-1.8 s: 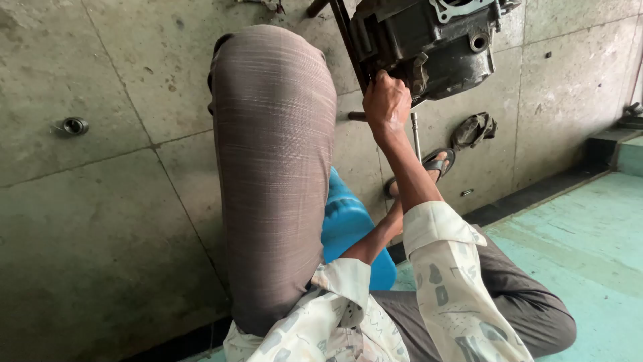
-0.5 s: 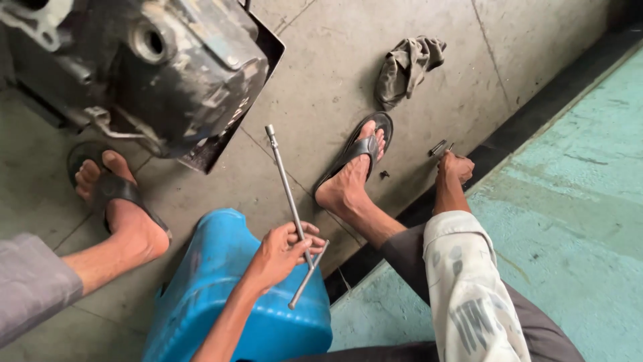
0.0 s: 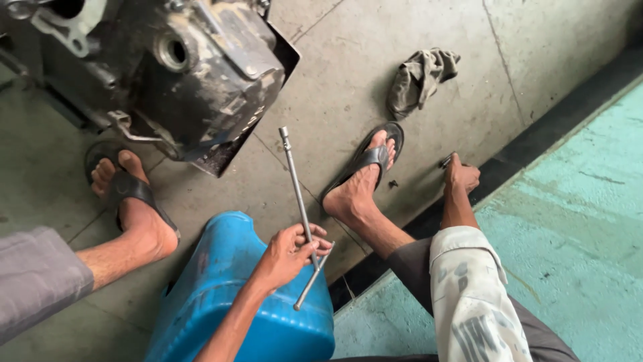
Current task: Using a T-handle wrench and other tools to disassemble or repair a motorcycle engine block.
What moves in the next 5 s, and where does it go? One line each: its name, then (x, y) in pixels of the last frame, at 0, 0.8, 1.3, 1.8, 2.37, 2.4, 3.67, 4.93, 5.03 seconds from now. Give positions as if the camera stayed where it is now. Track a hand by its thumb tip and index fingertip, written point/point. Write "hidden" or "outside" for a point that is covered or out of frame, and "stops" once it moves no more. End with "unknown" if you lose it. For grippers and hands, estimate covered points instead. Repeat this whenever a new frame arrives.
steel T-handle socket wrench: (301, 206) (268, 171) (330, 200) (338, 169) (340, 171) (338, 171) (341, 170) (332, 124) (343, 137)
long steel bolt: (447, 162) (457, 216) (477, 315) (477, 315) (477, 315) (477, 315) (477, 315) hidden hidden
left hand: (314, 241)/(321, 233) (302, 224)/(306, 213) (361, 212)/(364, 211) (358, 175)/(364, 175) (344, 181)/(354, 174) (344, 182)/(354, 175) (346, 188)/(355, 175) (367, 162)/(376, 167) (369, 161)/(378, 166)
right hand: (451, 153)/(457, 164) (336, 270)/(324, 166) (400, 287)/(367, 247) (413, 244)/(371, 225) (407, 224)/(366, 216) (407, 225)/(366, 215) (405, 219)/(362, 203) (360, 217)/(363, 181) (363, 220)/(369, 180)

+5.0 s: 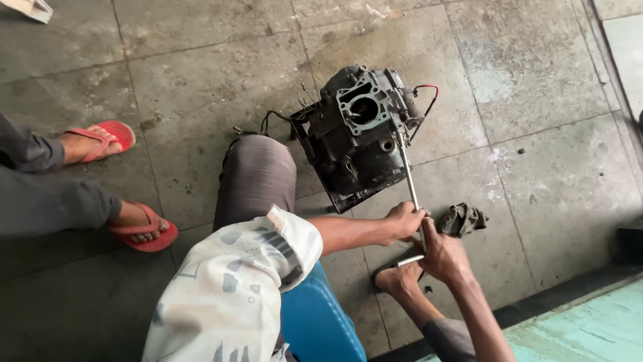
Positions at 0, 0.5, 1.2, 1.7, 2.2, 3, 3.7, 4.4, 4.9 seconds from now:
steel T-handle socket wrench: (412, 189) (411, 198) (418, 196) (418, 198) (418, 202) (424, 198) (424, 197) (419, 194) (418, 196)
left hand: (423, 205)/(425, 213) (429, 206)/(435, 212) (428, 203)/(430, 204) (423, 201)/(427, 199) (422, 195)/(425, 191) (422, 189)/(422, 181) (421, 186)/(421, 178) (415, 182)/(416, 173) (416, 181)/(417, 173)
right hand: (417, 236)/(424, 211) (472, 232)/(481, 215) (470, 243)/(467, 229) (483, 228)/(483, 217) (472, 225)/(470, 216) (449, 252)/(441, 241) (473, 238)/(469, 227) (444, 253)/(435, 244) (448, 256)/(438, 246)

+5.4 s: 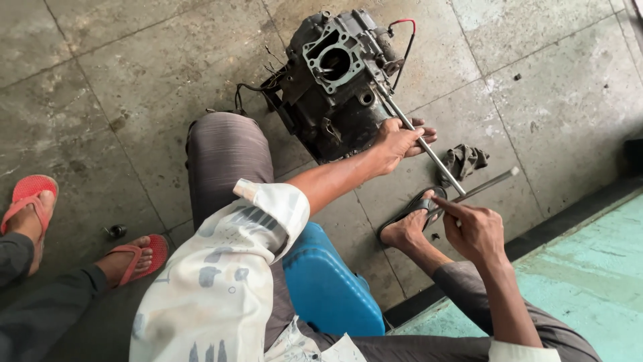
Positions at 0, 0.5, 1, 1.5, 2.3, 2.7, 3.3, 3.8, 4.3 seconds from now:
left hand: (421, 132)/(422, 125) (429, 151)/(433, 148) (429, 141)/(427, 136) (429, 142)/(429, 137) (430, 143)/(430, 139) (430, 145)/(428, 141) (431, 156)/(433, 150) (429, 155)/(429, 147) (422, 152)/(423, 143)
right hand: (454, 207)/(439, 193) (496, 178)/(481, 168) (464, 194)/(456, 183) (466, 191)/(453, 183) (466, 191)/(452, 184) (454, 191)/(443, 183) (473, 199)/(460, 189) (448, 218)/(433, 207) (457, 218)/(442, 205)

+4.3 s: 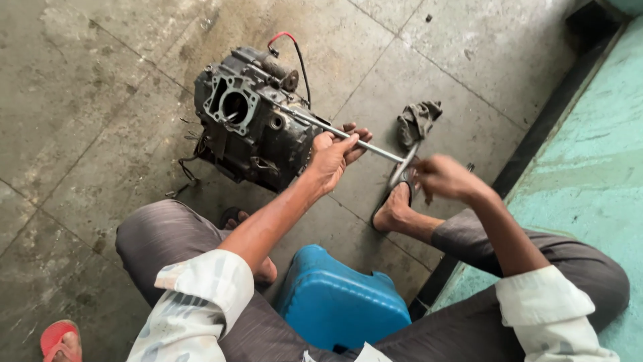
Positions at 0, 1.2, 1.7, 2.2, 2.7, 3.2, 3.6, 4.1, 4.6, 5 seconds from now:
left hand: (356, 138)/(354, 129) (347, 134)/(344, 125) (346, 134)/(344, 125) (346, 131)/(343, 123) (347, 127)/(343, 119) (346, 126)/(342, 119) (346, 126)/(343, 118) (344, 126)/(340, 118) stops
right hand: (415, 182)/(398, 176) (418, 174)/(402, 159) (422, 172)/(404, 142) (412, 194)/(381, 177) (408, 194)/(387, 186) (414, 176)/(396, 164) (418, 170)/(401, 155) (413, 184)/(393, 178) (405, 181)/(384, 169) (425, 167)/(406, 164)

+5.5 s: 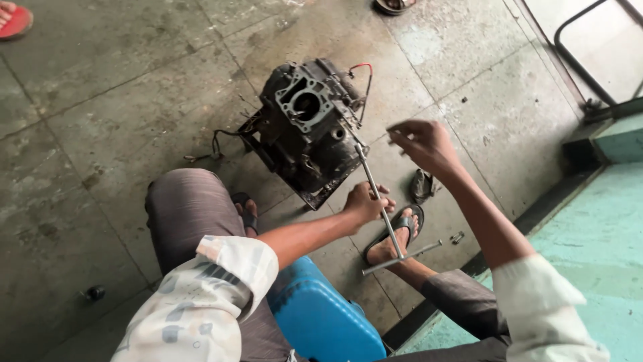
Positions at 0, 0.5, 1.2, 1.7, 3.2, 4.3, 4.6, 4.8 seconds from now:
steel T-handle socket wrench: (380, 201) (364, 216) (368, 213) (357, 213) (335, 212) (391, 163) (402, 152) (401, 161)
long steel bolt: (351, 132) (354, 123) (355, 124) (482, 184) (458, 231) hidden hidden hidden
left hand: (385, 201)/(386, 192) (370, 216)/(371, 209) (375, 215)/(375, 209) (365, 220)/(368, 216) (342, 215)/(345, 213) (402, 157)/(405, 160) (398, 126)/(400, 131) (398, 142)/(398, 149)
right hand: (394, 137)/(390, 132) (360, 124)/(368, 123) (358, 127)/(364, 126) (479, 186)/(483, 188) (451, 230)/(461, 234) (415, 222)/(409, 163) (477, 243)/(434, 172) (451, 188)/(425, 180)

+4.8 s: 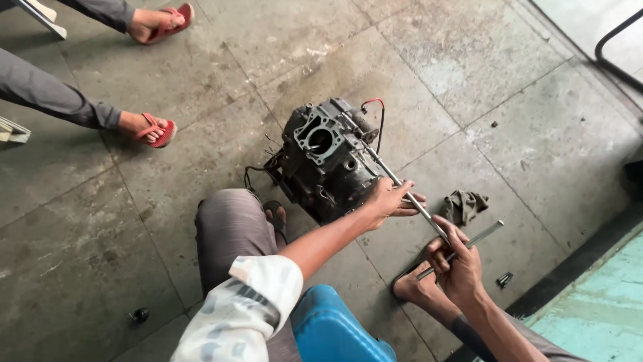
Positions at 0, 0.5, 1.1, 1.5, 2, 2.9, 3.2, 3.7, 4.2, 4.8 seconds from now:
left hand: (409, 181)/(411, 188) (400, 189)/(401, 194) (404, 200)/(405, 202) (429, 212)/(435, 229) (427, 206)/(439, 219) (421, 197)/(435, 207) (423, 199)/(436, 210) (419, 206)/(429, 214) (417, 206)/(425, 215) (411, 206)/(416, 216)
right hand: (458, 227)/(434, 218) (437, 226)/(419, 222) (429, 221)/(408, 221) (432, 222)/(427, 235) (437, 217)/(434, 206) (460, 230)/(446, 231) (455, 233)/(457, 219) (465, 228)/(460, 212) (437, 255)/(425, 236) (471, 222)/(466, 206)

